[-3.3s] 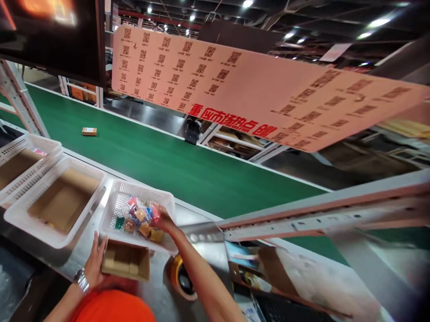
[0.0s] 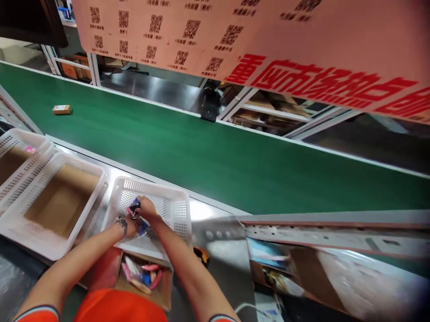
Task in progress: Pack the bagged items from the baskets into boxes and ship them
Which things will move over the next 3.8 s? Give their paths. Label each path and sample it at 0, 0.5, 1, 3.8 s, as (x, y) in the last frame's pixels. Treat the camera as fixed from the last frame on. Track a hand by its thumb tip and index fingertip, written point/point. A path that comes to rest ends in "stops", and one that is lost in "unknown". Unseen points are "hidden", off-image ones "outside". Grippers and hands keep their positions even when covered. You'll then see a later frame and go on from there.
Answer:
bunch of colorful bagged items: (139, 217) (143, 225) (140, 229) (145, 275)
white paper slip with red print: hidden (140, 210) (140, 210) (135, 222)
left hand: (136, 232)/(139, 232) (130, 226)/(133, 228) (130, 226)/(135, 228) (137, 276)/(144, 272)
right hand: (137, 211)/(136, 201) (151, 227)/(150, 221) unknown

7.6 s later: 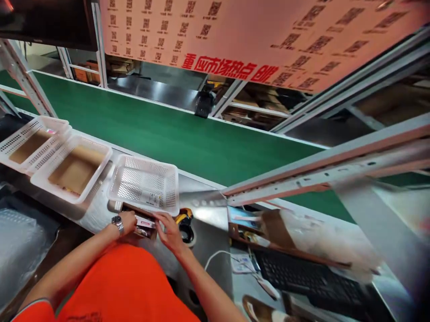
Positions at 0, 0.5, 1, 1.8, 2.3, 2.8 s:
small brown cardboard box: (141, 224) (141, 224) (130, 225) (131, 225) (132, 224) (134, 226)
white paper slip with red print: (144, 222) (141, 224) (129, 223) hidden hidden hidden
right hand: (153, 225)/(149, 216) (141, 222)/(148, 215) unknown

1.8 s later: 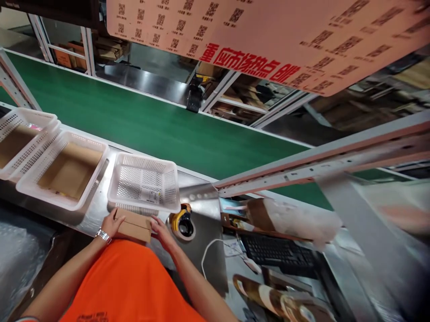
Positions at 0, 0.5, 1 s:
left hand: (122, 216)/(119, 208) (129, 216)/(126, 205) (130, 221)/(127, 208)
right hand: (153, 218)/(152, 216) (171, 213)/(184, 210) (186, 226)/(188, 218)

